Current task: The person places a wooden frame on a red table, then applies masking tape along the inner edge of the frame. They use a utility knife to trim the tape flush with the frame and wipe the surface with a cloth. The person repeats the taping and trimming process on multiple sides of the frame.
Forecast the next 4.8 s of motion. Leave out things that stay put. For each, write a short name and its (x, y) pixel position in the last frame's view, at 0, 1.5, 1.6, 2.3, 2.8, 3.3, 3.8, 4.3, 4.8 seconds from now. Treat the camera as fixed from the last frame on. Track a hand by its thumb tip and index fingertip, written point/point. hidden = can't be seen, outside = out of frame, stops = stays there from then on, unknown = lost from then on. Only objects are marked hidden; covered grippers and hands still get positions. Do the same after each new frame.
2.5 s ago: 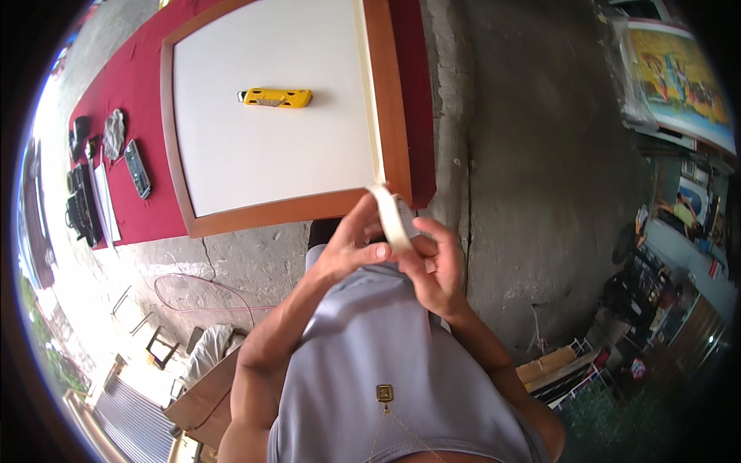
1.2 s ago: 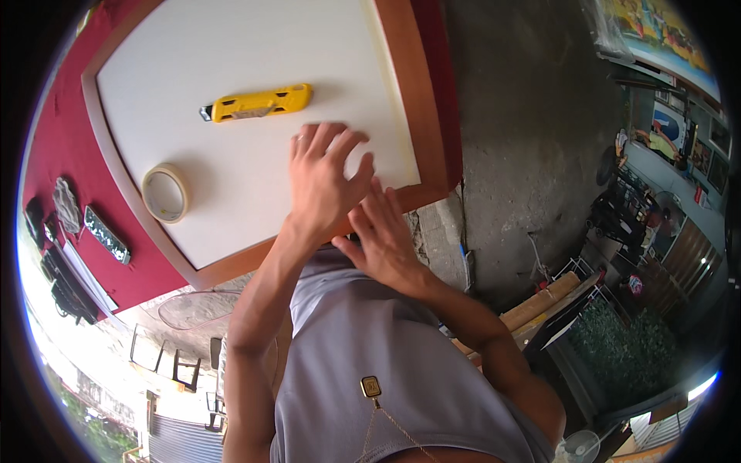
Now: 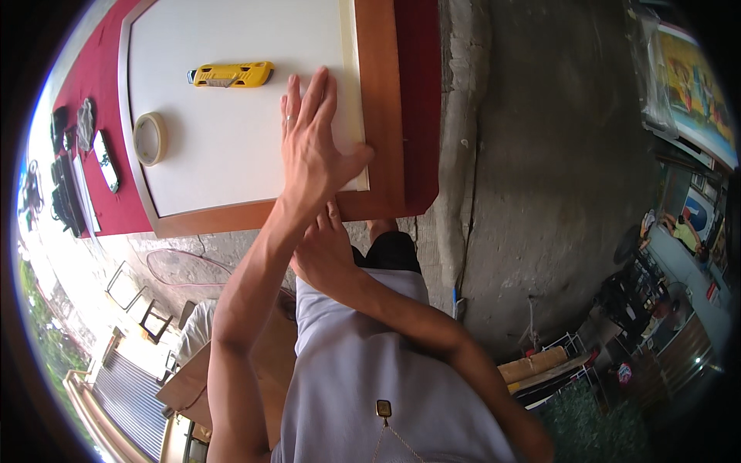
left hand: (353, 145)/(331, 78) outside outside (381, 170)/(393, 137) (322, 324)/(336, 314) (351, 352)/(358, 345) (331, 342)/(336, 333) (299, 314)/(300, 303) (247, 267)/(249, 256)
right hand: (284, 250)/(289, 207) (281, 233)/(303, 189) (269, 223)/(289, 183) (293, 318)/(309, 315) (270, 361)/(274, 357) (258, 352)/(255, 341) (240, 331)/(239, 320) (252, 343)/(250, 338) (312, 340)/(311, 335)

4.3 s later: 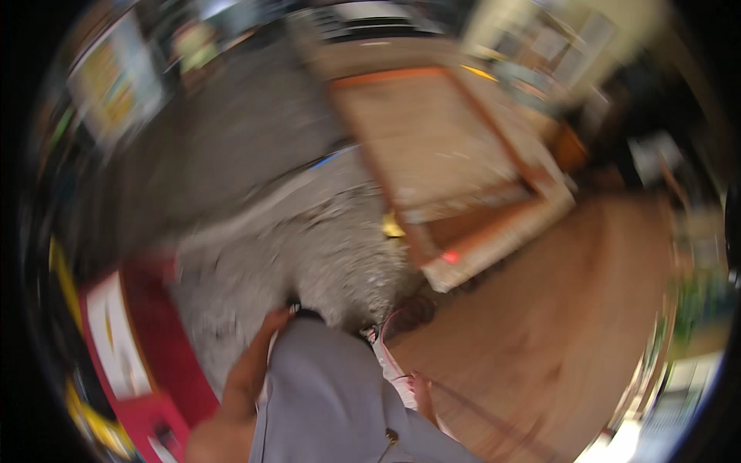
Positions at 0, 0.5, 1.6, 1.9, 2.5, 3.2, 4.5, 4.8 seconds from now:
left hand: (293, 312)/(291, 313) (205, 347)/(201, 345) (122, 270)/(116, 275) (122, 267)/(116, 272) (118, 273)/(110, 279) (118, 287)/(113, 295) (123, 350)/(123, 361) (135, 395)/(138, 403)
right hand: (411, 370)/(409, 372) (325, 295)/(333, 297) (176, 213)/(179, 213) (129, 228)/(130, 227) (103, 284)/(101, 285) (108, 264)/(107, 269) (105, 322)/(100, 329) (118, 316)/(116, 322)

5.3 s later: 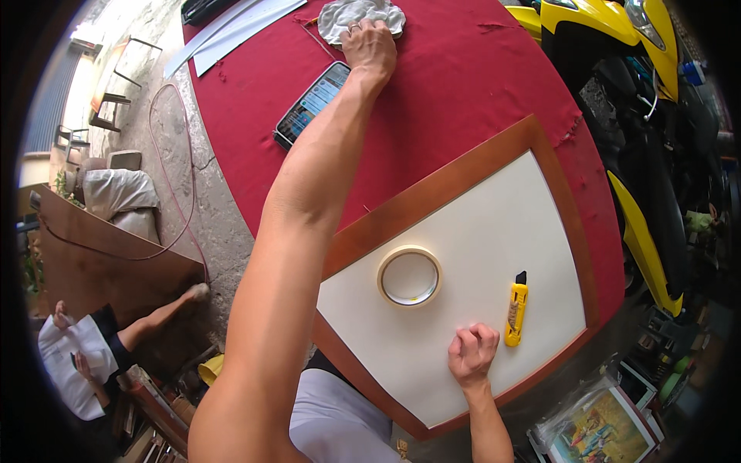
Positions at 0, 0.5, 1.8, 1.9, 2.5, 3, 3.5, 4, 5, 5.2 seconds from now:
round white cloth rag: (360, 17) (564, 315) (483, 428) (488, 432) (477, 432) (474, 432) (466, 430) (466, 428) (446, 442) (458, 451)
left hand: (384, 36)/(376, 28) (536, 359)/(551, 353) (451, 348)/(460, 337) (453, 347)/(461, 336) (457, 348)/(463, 337) (459, 348)/(466, 337) (458, 348)/(465, 337) (459, 349)/(465, 335) (459, 351)/(465, 337) (453, 376)/(463, 360)
right hand: (460, 338)/(461, 331) (526, 380)/(531, 342) (479, 408)/(487, 401) (472, 411)/(479, 406) (472, 422)/(466, 419) (469, 419)/(464, 414) (457, 424)/(454, 420) (464, 423)/(458, 418) (460, 432)/(459, 424) (492, 438)/(501, 433)

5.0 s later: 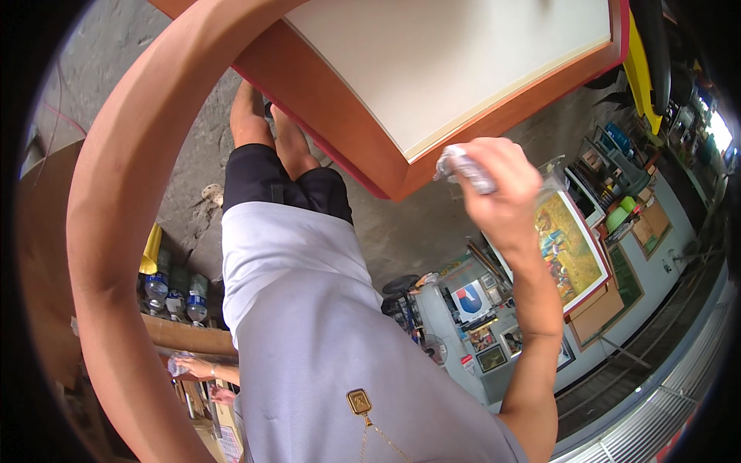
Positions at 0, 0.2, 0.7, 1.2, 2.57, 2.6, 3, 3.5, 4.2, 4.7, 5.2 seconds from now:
round white cloth rag: (468, 169) (513, 178) (430, 120) (349, 90) (346, 113) (342, 108) (344, 104) (357, 116) (342, 116) (351, 111) (328, 103)
left hand: outside outside (426, 122)/(452, 114) (377, 163)/(395, 160) (371, 154)/(394, 146) (371, 157)/(393, 147) (377, 156)/(400, 150) (384, 148)/(413, 155) (392, 141)/(409, 133) (404, 136)/(421, 137) (403, 132)/(416, 135)
right hand: (467, 165)/(467, 142) (562, 152)/(575, 142) (483, 123)/(502, 106) (439, 105)/(455, 97) (437, 103)/(454, 95) (438, 102)/(455, 95) (438, 103)/(456, 97) (440, 102)/(455, 96) (441, 100)/(449, 99) (455, 103)/(467, 77) (478, 112)/(488, 72)

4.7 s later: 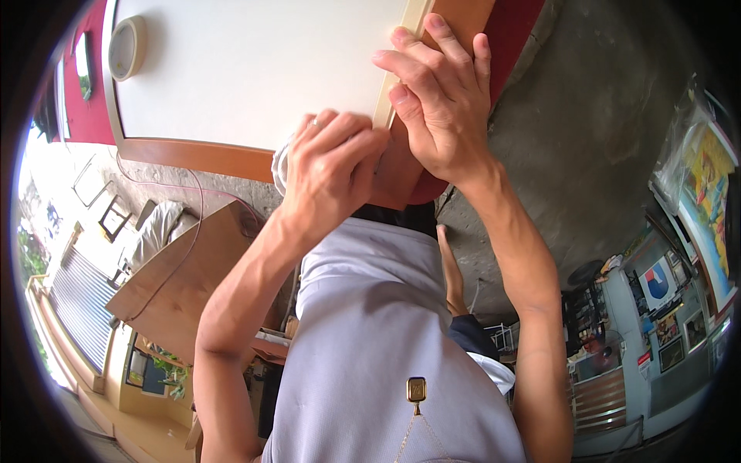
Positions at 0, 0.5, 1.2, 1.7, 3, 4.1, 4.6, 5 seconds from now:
yellow utility knife: hidden hidden hidden hidden outside (408, 105) stops
round white cloth rag: (284, 166) (282, 162) (287, 144) (287, 175) (246, 108) hidden hidden hidden
left hand: (373, 146)/(383, 140) (375, 141)/(385, 138) (389, 119)/(390, 118) (370, 180)/(375, 171) (351, 170)/(332, 150) (328, 165)/(314, 145) unknown
right hand: (391, 86)/(379, 53) (398, 82)/(387, 31) (397, 86)/(390, 29) (390, 88)/(394, 24) unknown

